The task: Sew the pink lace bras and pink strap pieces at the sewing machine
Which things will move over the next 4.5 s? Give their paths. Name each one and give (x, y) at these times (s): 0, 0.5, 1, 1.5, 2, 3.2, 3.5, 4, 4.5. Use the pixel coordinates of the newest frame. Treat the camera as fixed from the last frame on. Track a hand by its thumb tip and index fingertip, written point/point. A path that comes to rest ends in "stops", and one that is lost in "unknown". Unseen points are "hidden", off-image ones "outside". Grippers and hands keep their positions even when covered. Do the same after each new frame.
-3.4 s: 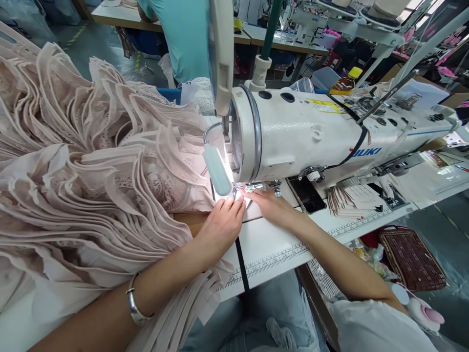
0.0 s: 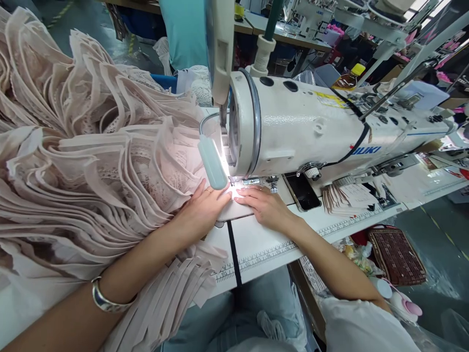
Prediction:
pink lace bra: (174, 174) (177, 173) (180, 164) (175, 162) (173, 162) (175, 163) (170, 164) (173, 147) (173, 147)
pink lace bra: hidden hidden hidden hidden hidden hidden hidden (134, 168) (139, 185)
small pink strap piece: (234, 194) (234, 191) (238, 190) (246, 199) (243, 200) (241, 196) (238, 190) hidden hidden
left hand: (210, 204)/(230, 199) (216, 199)/(225, 198) (227, 200)/(224, 193) (221, 190)/(225, 188) (222, 190)/(226, 190) (222, 189)/(226, 189) (212, 180)/(213, 181) (200, 206)/(195, 210) (178, 284)/(178, 290)
right hand: (253, 202)/(235, 201) (254, 201)/(233, 192) (254, 197)/(238, 189) (255, 196)/(245, 199) (257, 198)/(237, 189) (254, 198)/(236, 190) (254, 193)/(241, 189) (235, 203)/(229, 203) (236, 203)/(240, 212)

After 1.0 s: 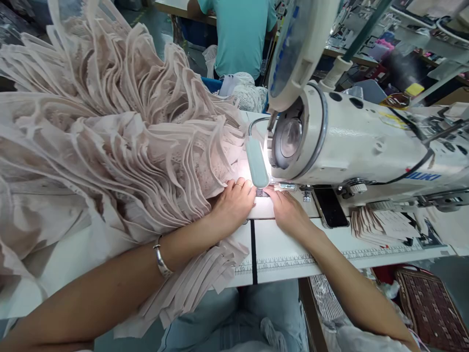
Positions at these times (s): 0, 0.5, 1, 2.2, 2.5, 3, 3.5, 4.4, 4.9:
pink lace bra: (218, 158) (215, 156) (214, 156) (215, 157) (211, 157) (219, 142) (219, 142) hidden hidden
pink lace bra: hidden hidden hidden hidden hidden (184, 156) (184, 171) (192, 169) (193, 170)
small pink strap piece: (263, 193) (269, 203) (266, 203) (265, 198) (263, 193) hidden hidden hidden hidden
small pink strap piece: hidden hidden hidden hidden hidden hidden hidden (383, 218) (401, 228)
left hand: (252, 200)/(250, 193) (249, 189)/(252, 188) (249, 189)/(253, 190) (250, 189)/(253, 189) (242, 178)/(242, 179) (230, 200)/(226, 202) (202, 265)/(201, 271) (215, 212)/(244, 207) (230, 207)/(246, 198)
right hand: (278, 203)/(263, 191) (279, 201)/(268, 203) (281, 204)/(262, 191) (278, 203)/(261, 192) (279, 198)/(265, 192) (260, 203)/(253, 203) (261, 204)/(263, 214) (374, 222)/(381, 218) (397, 226)/(385, 222)

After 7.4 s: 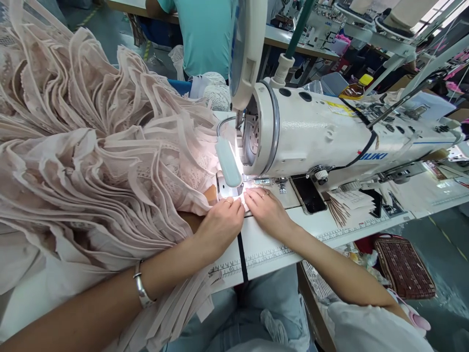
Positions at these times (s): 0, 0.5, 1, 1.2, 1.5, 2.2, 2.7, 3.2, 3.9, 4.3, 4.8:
pink lace bra: (176, 186) (174, 180) (175, 183) (175, 182) (175, 182) (172, 183) (184, 177) stops
left hand: (234, 209)/(238, 208) (238, 209)/(246, 199) (238, 206)/(247, 197) (239, 205)/(247, 196) (239, 203)/(247, 194) (235, 203)/(245, 192) (226, 200)/(233, 201) (236, 202)/(238, 206) (231, 203)/(235, 203) stops
right hand: (252, 201)/(243, 198) (258, 199)/(241, 193) (261, 198)/(244, 191) (260, 197)/(243, 191) (258, 195)/(241, 192) (259, 196)/(245, 192) (261, 201)/(243, 198) (262, 197)/(247, 201) (259, 203)/(245, 207) (261, 203)/(243, 205) (261, 203)/(242, 199)

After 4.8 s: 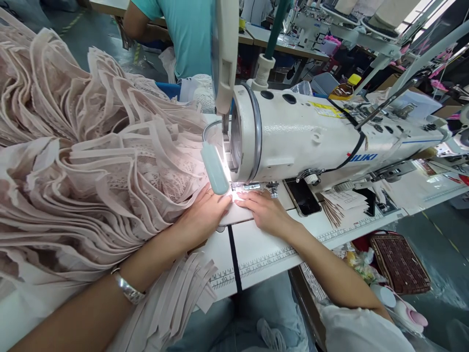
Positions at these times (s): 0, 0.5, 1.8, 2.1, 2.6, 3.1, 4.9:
pink lace bra: (173, 182) (176, 181) (173, 172) (170, 175) (170, 175) (170, 173) (162, 177)
small pink strap piece: (234, 198) (233, 196) (243, 207) (242, 206) (241, 204) (240, 203) hidden
left hand: (224, 206)/(228, 207) (228, 202)/(231, 196) (220, 195)/(226, 199) (221, 194)/(226, 200) (220, 194)/(226, 198) (220, 194)/(227, 193) outside/(168, 330)
right hand: (254, 207)/(235, 204) (256, 205)/(234, 195) (255, 203)/(237, 194) (254, 203)/(238, 193) (253, 203)/(238, 193) (252, 201)/(237, 193) (222, 228)/(235, 222)

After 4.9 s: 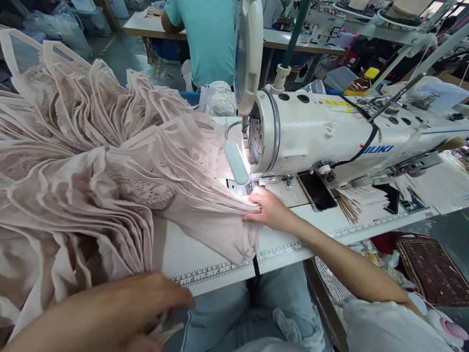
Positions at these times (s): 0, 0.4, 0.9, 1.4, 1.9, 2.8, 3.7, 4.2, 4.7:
pink lace bra: (154, 194) (156, 182) (155, 181) (151, 177) (175, 181) (178, 168) (184, 170) (187, 164) (190, 165)
small pink strap piece: hidden hidden hidden hidden hidden (365, 199) (272, 195) (275, 197) (256, 198)
left hand: (171, 321)/(198, 298) (233, 237)/(223, 242) (231, 235)/(242, 230) (232, 249)/(232, 258) (211, 280)/(213, 298) (227, 216)/(242, 207) (237, 198)/(247, 195) (242, 209)/(252, 199) (238, 206)/(249, 195)
right hand: (240, 218)/(252, 213) (257, 208)/(263, 205) unknown

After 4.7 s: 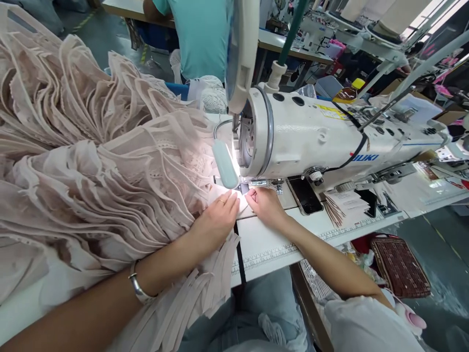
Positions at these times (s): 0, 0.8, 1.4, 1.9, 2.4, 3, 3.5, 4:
left hand: (225, 210)/(237, 198) (230, 216)/(244, 205) (230, 211)/(239, 203) (239, 210)/(245, 200) (237, 210)/(245, 200) (233, 209)/(244, 198) (233, 206)/(243, 195) (220, 198)/(228, 203)
right hand: (248, 196)/(249, 202) (250, 194)/(253, 202) (247, 204)/(241, 199) (258, 198)/(241, 193) (259, 199)/(241, 193) (256, 196)/(241, 195) (255, 196)/(240, 193) (257, 200)/(242, 200)

